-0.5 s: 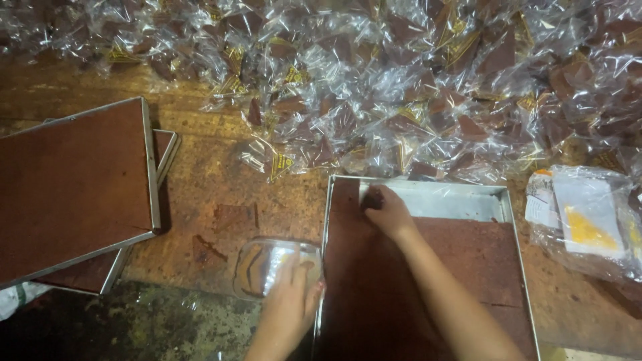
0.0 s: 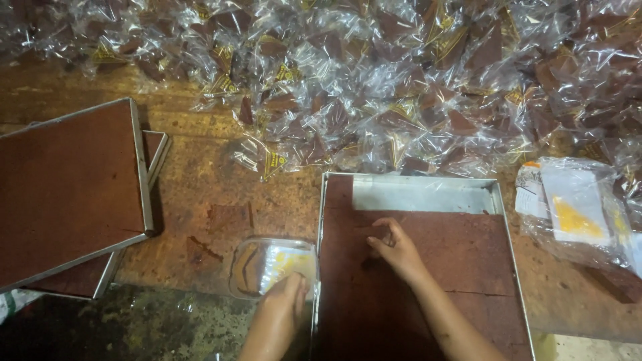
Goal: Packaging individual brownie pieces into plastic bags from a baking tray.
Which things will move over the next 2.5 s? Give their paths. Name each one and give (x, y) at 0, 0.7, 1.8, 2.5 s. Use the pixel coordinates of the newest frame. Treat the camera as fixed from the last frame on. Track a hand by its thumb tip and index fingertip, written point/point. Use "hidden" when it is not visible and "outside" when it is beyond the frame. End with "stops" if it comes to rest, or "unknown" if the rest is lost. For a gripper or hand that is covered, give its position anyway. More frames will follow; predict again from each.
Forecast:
brownie piece: (382, 235) (339, 282) hidden hidden
brownie piece: (340, 191) (340, 191) (340, 192) (379, 261)
clear plastic bag with yellow print: (291, 267) (313, 262) hidden hidden
clear plastic bag with yellow print: hidden (283, 272) (291, 271) (315, 269)
left hand: (300, 282)/(299, 296) (318, 297)/(328, 256) (302, 289)/(310, 284) (311, 283)/(322, 256)
right hand: (371, 241)/(374, 228) (357, 301)/(337, 286) (348, 197)/(359, 201) (372, 270)/(368, 264)

